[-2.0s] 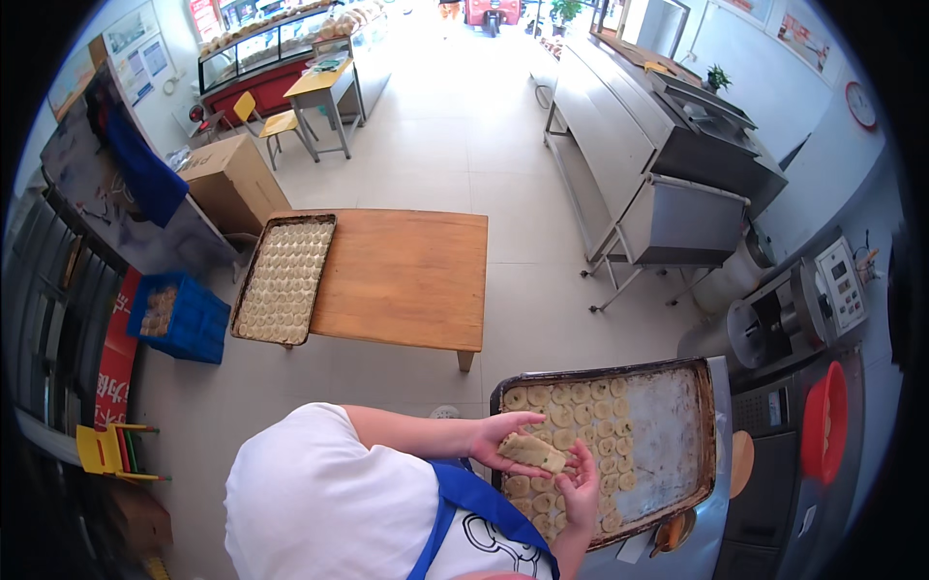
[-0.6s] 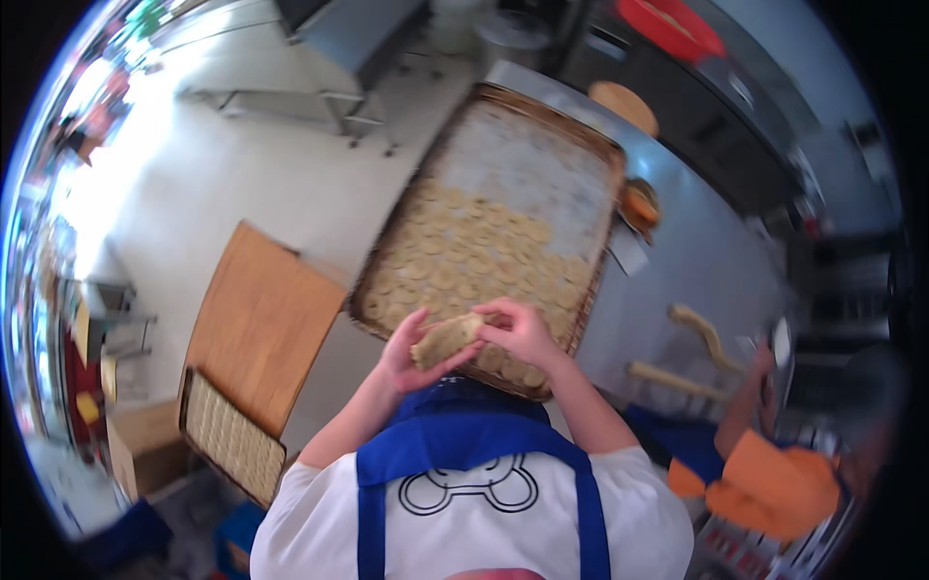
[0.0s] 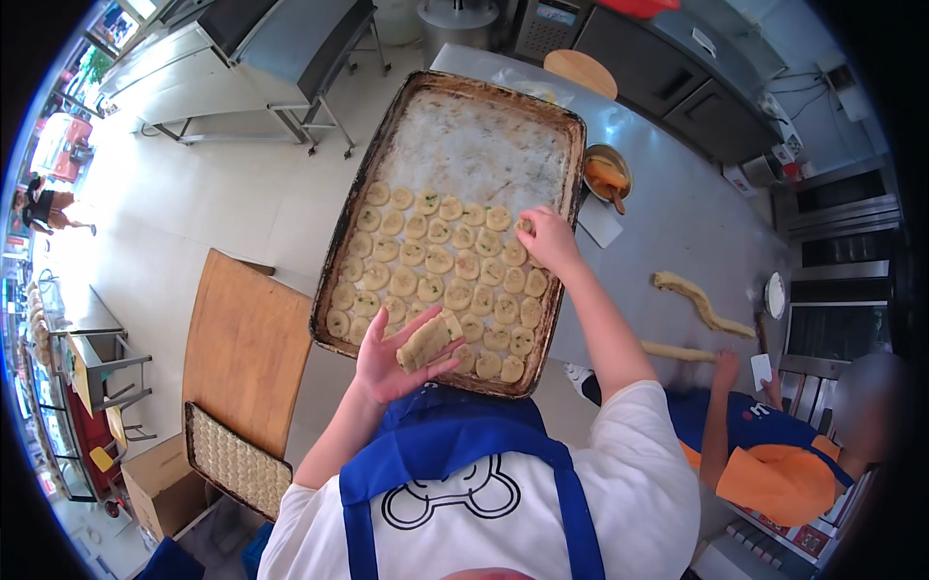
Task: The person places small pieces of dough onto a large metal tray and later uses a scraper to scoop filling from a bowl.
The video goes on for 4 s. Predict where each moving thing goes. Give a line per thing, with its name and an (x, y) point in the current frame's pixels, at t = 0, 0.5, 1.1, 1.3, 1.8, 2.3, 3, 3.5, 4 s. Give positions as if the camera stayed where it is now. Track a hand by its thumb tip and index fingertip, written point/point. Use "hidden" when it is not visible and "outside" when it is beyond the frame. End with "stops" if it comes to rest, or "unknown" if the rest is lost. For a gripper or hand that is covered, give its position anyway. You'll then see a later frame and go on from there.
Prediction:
sliced dough roll: (430, 341) (428, 341) (413, 349) (413, 347) (417, 341) (409, 337) (421, 329) (417, 313) (413, 323)
left hand: (384, 307)/(441, 306) (388, 310)/(437, 311) (377, 318)/(423, 320) (375, 316)/(422, 319) (374, 310)/(426, 314) (365, 312)/(416, 312) (387, 302)/(429, 301) (380, 293)/(424, 291) (381, 298)/(420, 303)
right hand: (519, 231)/(523, 219) (515, 195)/(526, 178) (508, 186)/(525, 162) (512, 185)/(528, 162) (516, 226)/(532, 225) (511, 213)/(528, 212) (527, 202)/(535, 204) (468, 254)/(461, 233) (434, 319)/(423, 293)

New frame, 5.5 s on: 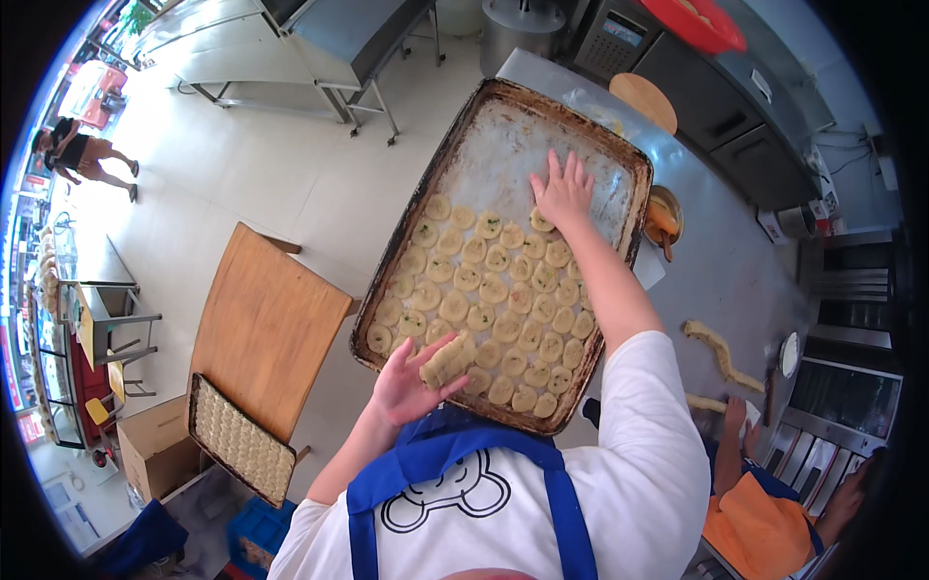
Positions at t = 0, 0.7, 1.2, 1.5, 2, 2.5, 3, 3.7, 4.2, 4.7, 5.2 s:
large metal baking tray: (511, 249) (511, 249) (511, 249) (511, 249) (511, 249) (511, 249) (511, 249) (511, 249) (511, 249) (510, 259) (497, 272)
sliced dough roll: (449, 361) (443, 360) (440, 366) (439, 370) (432, 363) (427, 362) (440, 365) (440, 372) (353, 319) (372, 276) (356, 265)
round dough slice: (541, 220) (540, 218) (536, 221) (539, 216) (541, 217) (539, 217) (600, 267) (601, 268) (618, 254) stops
right hand: (534, 177)/(556, 154) (553, 189)/(559, 195) (531, 176)/(550, 160) (543, 189)/(553, 196) (535, 201)/(542, 199) (533, 222)/(545, 216) (600, 271)/(593, 255) (600, 271)/(597, 258) (612, 267)/(617, 262) (613, 324)/(605, 324) (647, 314)/(632, 320)

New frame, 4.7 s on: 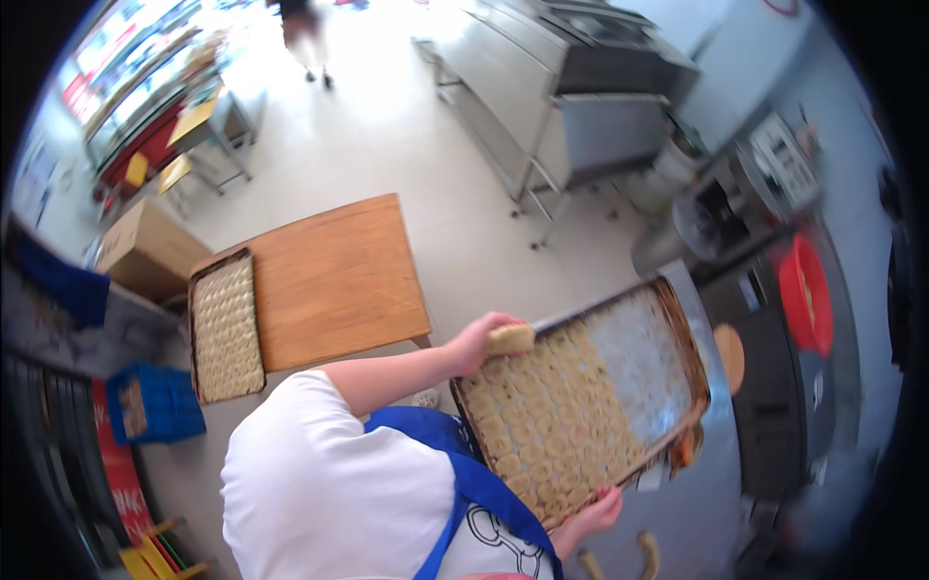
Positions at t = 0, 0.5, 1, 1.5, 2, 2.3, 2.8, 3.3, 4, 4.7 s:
large metal baking tray: (585, 402) (583, 404) (587, 404) (583, 432) (591, 417) (586, 423) (592, 421) (590, 404) (549, 372) (587, 397)
sliced dough roll: (509, 339) (507, 323) (496, 350) (472, 406) (478, 457) (573, 326) (666, 289) (638, 257) (442, 433) (522, 456)
left hand: (508, 319)/(528, 326) (507, 293)/(526, 310) (497, 317)/(519, 339) (467, 371)/(492, 390) (481, 420)/(504, 444) (578, 286)/(597, 321) (683, 268)/(678, 293) (654, 228)/(652, 263) (401, 414)/(453, 408) (519, 427)/(542, 448)
right hand: (618, 490)/(611, 488) (649, 496)/(634, 495) (648, 506)/(634, 507) (667, 511)/(650, 513) (682, 474)/(666, 472) (677, 483)/(663, 482) (577, 568)/(565, 555) (622, 557)/(607, 546) (686, 296)/(678, 312) (539, 463)/(543, 437)

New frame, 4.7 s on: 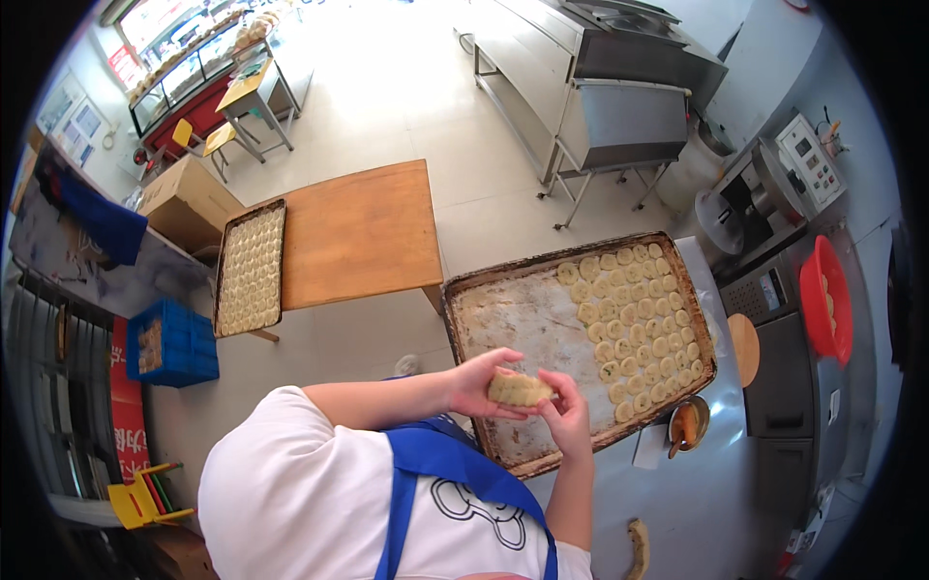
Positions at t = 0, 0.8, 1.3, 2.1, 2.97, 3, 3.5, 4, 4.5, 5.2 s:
sliced dough roll: (520, 390) (501, 320) (498, 310) (488, 296) (490, 302) (490, 301) (495, 295) stops
round dough slice: hidden hidden (558, 345) hidden (540, 349) (540, 349) (541, 354) (560, 291) (560, 280) (560, 280)
left hand: (519, 355)/(542, 386) (518, 298)/(519, 326) (514, 284)/(520, 313) (496, 259)/(510, 300) (499, 269)/(509, 306) (499, 269)/(509, 306) (500, 261)/(512, 298) unknown
right hand: (537, 400)/(544, 372) (512, 339)/(529, 330) (547, 354)/(561, 353) (552, 350)/(576, 350) (566, 334)/(595, 341) (568, 335)/(595, 344) (536, 364)/(542, 373) (561, 297)/(571, 302) (550, 302)/(566, 300) (511, 305)/(518, 304)

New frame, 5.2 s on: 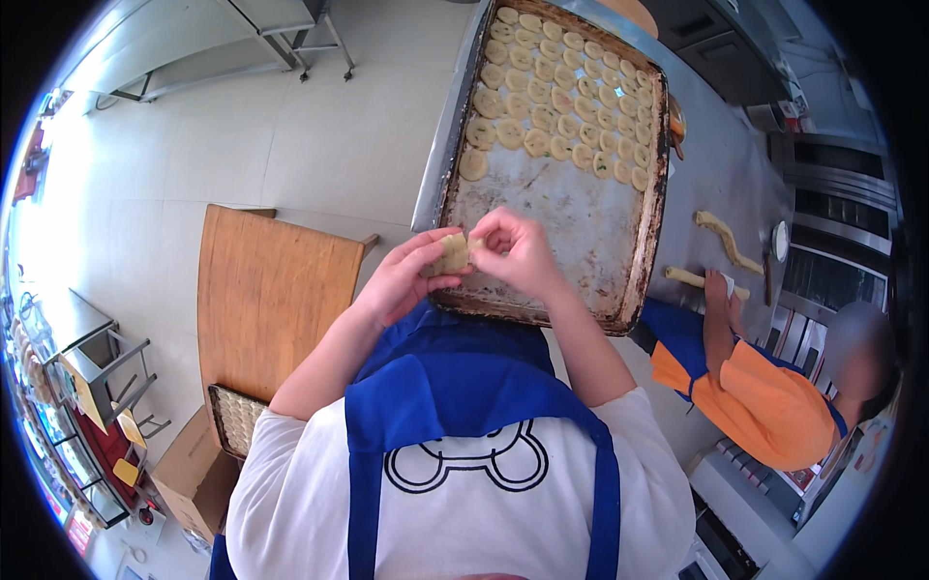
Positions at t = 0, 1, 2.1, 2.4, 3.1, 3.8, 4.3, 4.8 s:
sliced dough roll: (447, 255) (407, 256) (435, 248) (440, 257) (399, 248) (393, 260) (418, 260) (456, 264)
round dough slice: (475, 245) hidden (468, 195) stops
left hand: (431, 237)/(456, 231) (382, 239)/(418, 228) (424, 240)/(443, 228) (440, 252)/(453, 240) (408, 249)/(415, 229) (386, 252)/(405, 233) (415, 259)/(426, 243) (456, 261)/(463, 249)
right hand: (477, 246)/(478, 235) (471, 153)/(481, 126) (462, 209)/(461, 191) (455, 273)/(454, 243) (458, 236)/(463, 220) (476, 168)/(511, 140) (496, 177)/(498, 166) (464, 281)/(470, 244)

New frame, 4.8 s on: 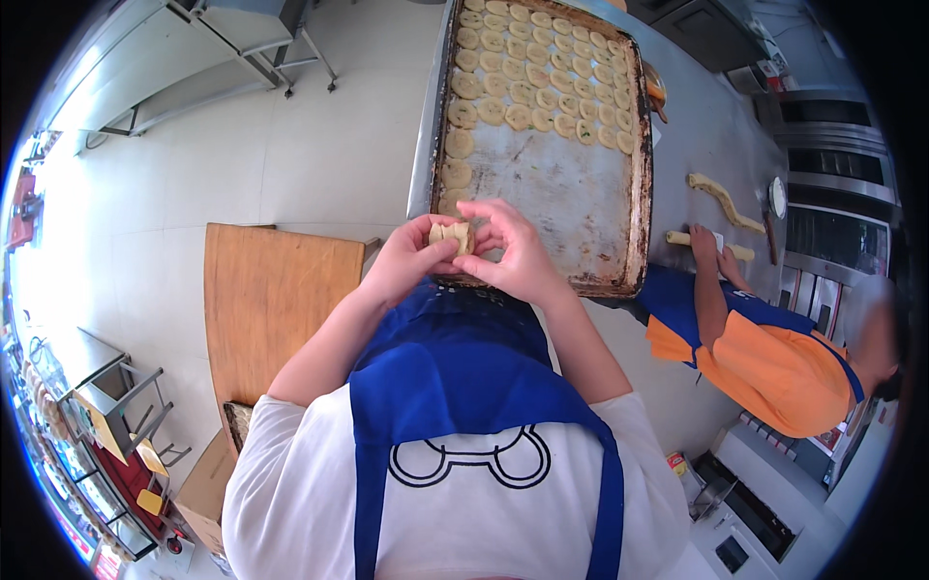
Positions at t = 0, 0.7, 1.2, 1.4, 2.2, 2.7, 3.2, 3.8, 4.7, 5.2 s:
sliced dough roll: (451, 238) (425, 210) (405, 211) (405, 211) (407, 205) (376, 221) (385, 220) (467, 242) (428, 219) (443, 222)
round dough slice: hidden hidden (506, 228) (504, 225) (500, 216) (451, 240) stops
round dough slice: hidden hidden hidden hidden hidden hidden hidden (475, 244) (510, 233) (515, 230)
left hand: (451, 236)/(458, 225) (429, 213)/(436, 196) (393, 204)/(410, 190) (390, 203)/(410, 187) (391, 194)/(416, 182) (358, 213)/(380, 196) (378, 224)/(391, 201) (459, 238)/(464, 229) (417, 210)/(429, 198) (431, 216)/(445, 202)
right hand: (461, 252)/(463, 215) (490, 189)/(506, 153) (481, 183)/(512, 141) (481, 172)/(514, 132) (500, 219)/(509, 217) (453, 240)/(460, 225) (462, 239)/(469, 223) (473, 252)/(475, 227) (494, 190)/(513, 155) (504, 180)/(526, 149)

